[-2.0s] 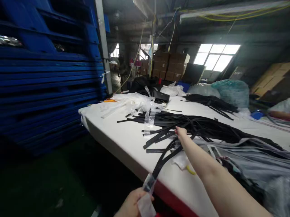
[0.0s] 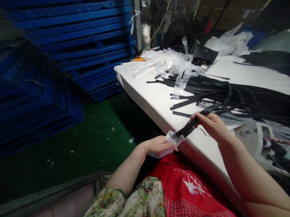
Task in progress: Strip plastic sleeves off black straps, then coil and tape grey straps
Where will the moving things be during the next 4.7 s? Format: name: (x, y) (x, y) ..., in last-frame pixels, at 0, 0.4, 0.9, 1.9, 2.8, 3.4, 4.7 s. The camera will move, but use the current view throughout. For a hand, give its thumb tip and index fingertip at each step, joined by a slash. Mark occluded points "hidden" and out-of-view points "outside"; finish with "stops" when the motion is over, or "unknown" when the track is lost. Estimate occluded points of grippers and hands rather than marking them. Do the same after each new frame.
bunch of black straps: (191, 124) (192, 125) (191, 127) (197, 123) (193, 114) (188, 103) (169, 99)
clear plastic sleeves: (169, 143) (170, 146) (171, 150) (173, 145) (163, 154) (155, 143) (142, 138)
left hand: (177, 145)/(179, 153) (178, 148)/(179, 154) (179, 145)/(181, 154) (180, 140)/(173, 134) (180, 128)/(181, 137) (172, 120)/(175, 128) (160, 109)/(162, 120)
right hand: (197, 116)/(191, 119) (199, 116)/(194, 119) (196, 120)/(190, 124) (190, 123)/(185, 131) (182, 109)/(180, 113) (198, 69)/(199, 71) (170, 77)/(173, 79)

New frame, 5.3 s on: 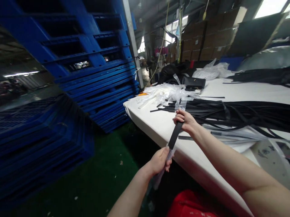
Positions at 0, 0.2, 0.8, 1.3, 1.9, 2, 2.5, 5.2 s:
bunch of black straps: (176, 133) (174, 129) (175, 128) (175, 133) (179, 127) (187, 114) (195, 98) outside
clear plastic sleeves: (162, 170) (163, 167) (165, 166) (165, 167) (165, 169) (165, 166) (173, 144) hidden
left hand: (168, 145)/(172, 155) (169, 141)/(173, 150) (171, 140)/(175, 150) (171, 143)/(175, 153) (172, 137)/(177, 148) (172, 138)/(176, 148) (181, 115)/(185, 127) unknown
right hand: (175, 109)/(177, 113) (169, 118)/(168, 124) (169, 117)/(170, 123) (171, 114)/(171, 121) (177, 101)/(175, 109) (186, 86)/(184, 96) (201, 42)/(193, 60) unknown

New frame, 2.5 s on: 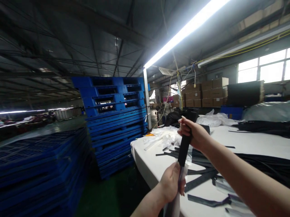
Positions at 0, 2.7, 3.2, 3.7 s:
bunch of black straps: (184, 148) outside hidden hidden

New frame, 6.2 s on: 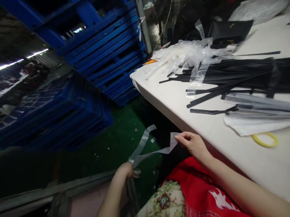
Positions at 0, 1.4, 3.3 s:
clear plastic sleeves: (147, 151) (191, 144) (153, 160)
left hand: (139, 166)/(138, 162) (200, 150)/(199, 161) (155, 182)/(157, 188)
right hand: (175, 136)/(177, 141) (232, 124)/(235, 128) (165, 143)/(169, 146)

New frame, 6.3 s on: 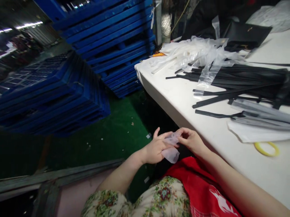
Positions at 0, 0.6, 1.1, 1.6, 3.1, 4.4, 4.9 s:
clear plastic sleeves: (171, 148) (184, 141) (175, 136) hidden (184, 148) (181, 133) hidden
black strap: hidden (221, 93) (221, 93) (226, 90) (201, 115) (216, 106) hidden
black straps with punched holes: hidden hidden hidden hidden hidden (210, 101) (213, 96)
left hand: (171, 151)/(179, 151) (188, 145)/(194, 148) (179, 147)/(183, 142) unknown
right hand: (174, 137)/(177, 138) (185, 130)/(184, 130) (218, 91)/(223, 95) (239, 77)/(238, 78) (220, 100)/(212, 107) (235, 84)/(233, 86) (242, 78)/(238, 82)

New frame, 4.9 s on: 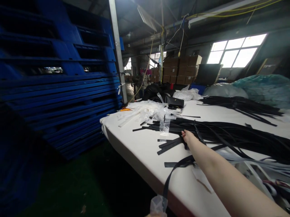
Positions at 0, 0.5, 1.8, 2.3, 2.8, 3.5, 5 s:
black strap: hidden hidden (173, 177) (177, 182) (177, 187) (176, 194) (175, 177)
black straps with punched holes: (174, 143) (185, 133) (183, 176) (192, 180) (194, 186) (196, 183) (194, 184)
right hand: (185, 128)/(184, 130) (194, 128)/(192, 128) (189, 158)/(190, 158) (200, 157)/(200, 159) (194, 157)/(194, 160) (197, 153)/(198, 158) (200, 169)/(190, 178)

